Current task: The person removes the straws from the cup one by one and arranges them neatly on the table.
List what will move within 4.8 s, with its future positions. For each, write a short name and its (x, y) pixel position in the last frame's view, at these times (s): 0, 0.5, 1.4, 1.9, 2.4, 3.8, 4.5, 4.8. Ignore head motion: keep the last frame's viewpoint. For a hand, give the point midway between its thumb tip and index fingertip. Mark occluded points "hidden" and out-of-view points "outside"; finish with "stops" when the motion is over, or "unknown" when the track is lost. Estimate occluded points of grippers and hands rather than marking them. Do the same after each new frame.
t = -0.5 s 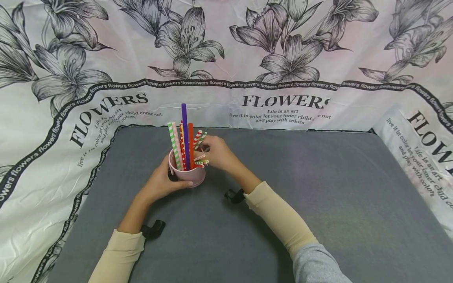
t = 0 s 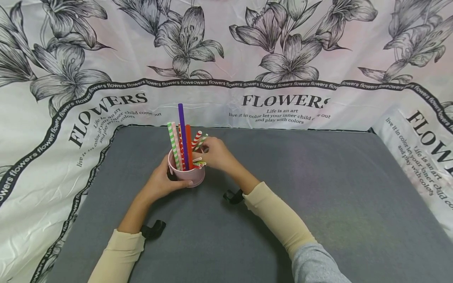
red and white striped straw: (194, 145) (196, 145) (207, 130) (216, 121) (226, 112) (232, 134) (232, 144) (232, 146)
right hand: (197, 153) (198, 149) (207, 132) (217, 125) (228, 115) (234, 130) (235, 138) (235, 140)

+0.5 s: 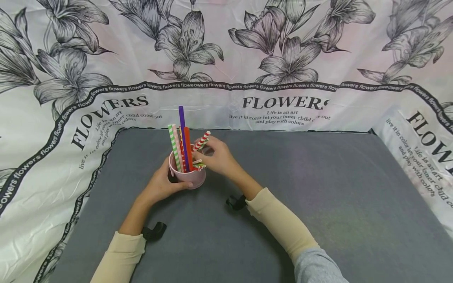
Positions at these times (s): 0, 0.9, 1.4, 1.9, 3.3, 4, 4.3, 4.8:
red and white striped straw: (196, 147) (207, 132) (216, 123) (226, 114) (232, 135) (232, 145) (232, 148) (232, 152)
right hand: (198, 151) (208, 134) (217, 127) (227, 116) (234, 132) (235, 140) (235, 142) (235, 144)

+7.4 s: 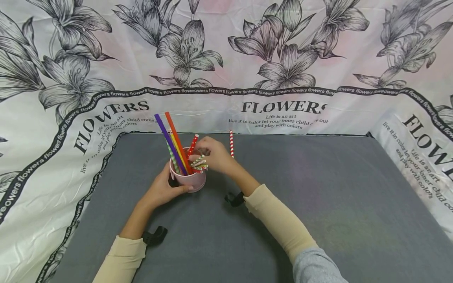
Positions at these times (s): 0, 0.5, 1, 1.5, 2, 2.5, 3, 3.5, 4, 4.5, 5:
red straw with white dots: (191, 150) (192, 152) (193, 152) (194, 151) (202, 142) (211, 132) (220, 126) (227, 123) (234, 125) (239, 129) (245, 137)
right hand: (195, 157) (195, 162) (194, 159) (196, 153) (203, 144) (212, 132) (221, 125) (229, 119) (236, 120) (240, 124) (245, 130)

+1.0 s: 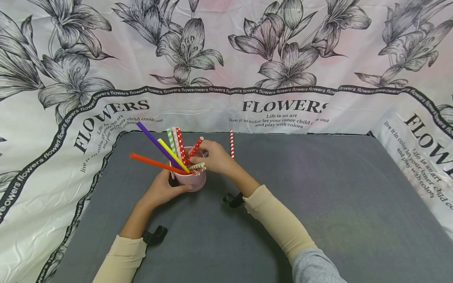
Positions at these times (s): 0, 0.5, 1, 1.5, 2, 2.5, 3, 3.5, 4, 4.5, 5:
red straw with white dots: (193, 152) (195, 151) (202, 141) (211, 132) (221, 126) (227, 122) (234, 125) (240, 129) (245, 136) (247, 144) (246, 150)
right hand: (195, 158) (197, 153) (203, 144) (212, 131) (222, 124) (229, 119) (236, 119) (240, 123) (246, 129) (248, 138) (247, 145)

